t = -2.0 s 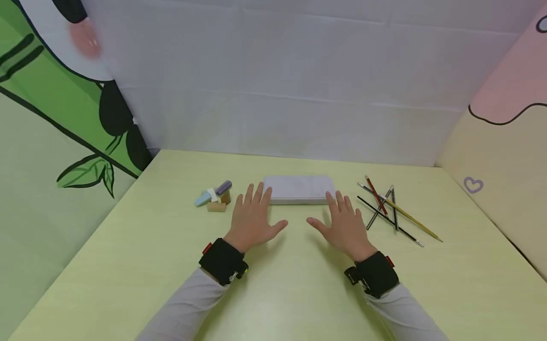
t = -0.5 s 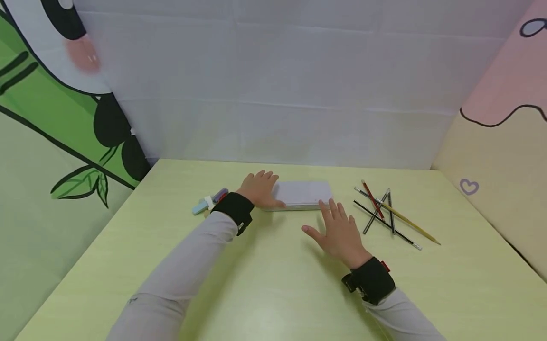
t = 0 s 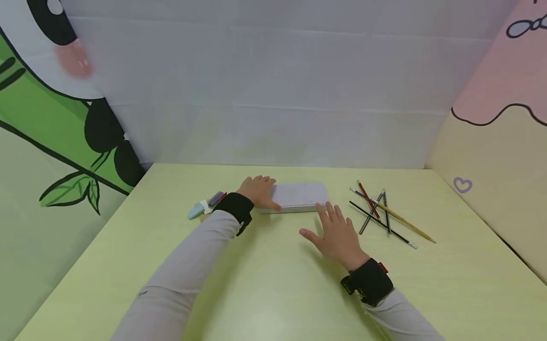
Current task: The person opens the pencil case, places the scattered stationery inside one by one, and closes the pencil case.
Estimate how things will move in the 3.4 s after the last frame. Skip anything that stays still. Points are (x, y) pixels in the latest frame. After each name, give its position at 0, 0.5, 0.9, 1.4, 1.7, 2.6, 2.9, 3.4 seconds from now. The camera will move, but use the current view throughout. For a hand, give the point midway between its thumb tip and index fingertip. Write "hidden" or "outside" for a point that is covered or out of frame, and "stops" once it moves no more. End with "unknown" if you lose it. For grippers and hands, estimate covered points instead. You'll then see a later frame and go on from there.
white plastic pencil case: (292, 196) (293, 197) (293, 197) (294, 198) (293, 199) (295, 192) (299, 189) (303, 189)
left hand: (271, 194) (272, 195) (273, 196) (274, 199) (272, 201) (273, 197) (276, 199) (281, 200)

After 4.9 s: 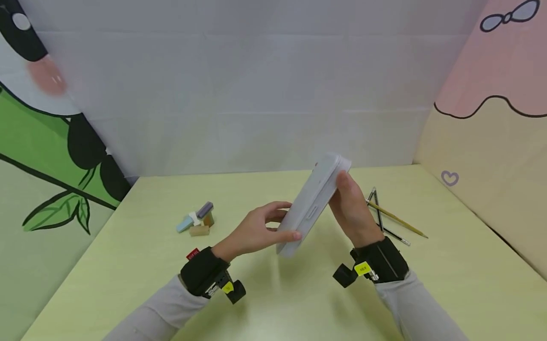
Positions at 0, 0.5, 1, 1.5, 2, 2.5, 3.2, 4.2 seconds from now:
left hand: (289, 219) (296, 227) (296, 228) (295, 228) (298, 231) (295, 228) (293, 227) (285, 223)

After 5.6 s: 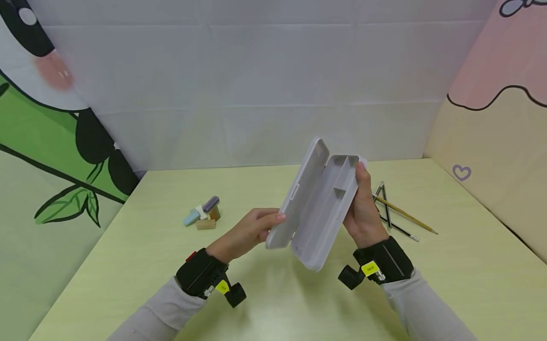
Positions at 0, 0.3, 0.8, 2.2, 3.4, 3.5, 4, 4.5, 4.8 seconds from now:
white plastic pencil case: (315, 206) (315, 205) (313, 204) (309, 204) (310, 206) (310, 206) (310, 205) (314, 196) (311, 193)
left hand: (284, 215) (281, 217) (276, 209) (265, 199) stops
right hand: (341, 162) (342, 160) (344, 160) (346, 161) (351, 163) (351, 163) (349, 163) (357, 164) (357, 166)

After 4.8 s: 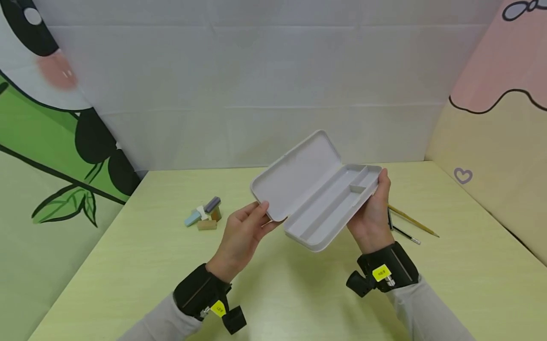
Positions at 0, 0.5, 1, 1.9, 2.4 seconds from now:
white plastic pencil case: (315, 194) (307, 197) (309, 218) (295, 207) (293, 207)
left hand: (264, 201) (251, 197) (250, 207) (251, 191) (251, 192)
right hand: (361, 167) (352, 162) (332, 184) (319, 186) (316, 186)

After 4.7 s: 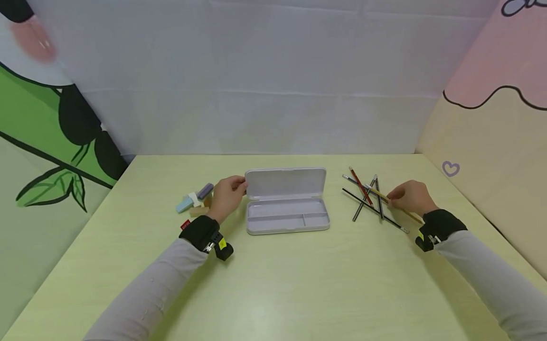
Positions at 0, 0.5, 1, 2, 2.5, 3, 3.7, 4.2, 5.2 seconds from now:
yellow pencil: (391, 201) (387, 183) (369, 173) (313, 178) (298, 190) (292, 196) (290, 203) (289, 207) hidden
right hand: (379, 200) (372, 181) (355, 172) (304, 181) (289, 192) (283, 197) (278, 204) (278, 206) (277, 209)

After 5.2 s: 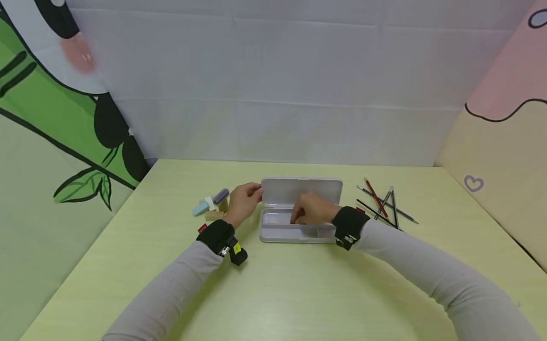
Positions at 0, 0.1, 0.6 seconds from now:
right hand: (287, 222) (288, 222) (310, 214)

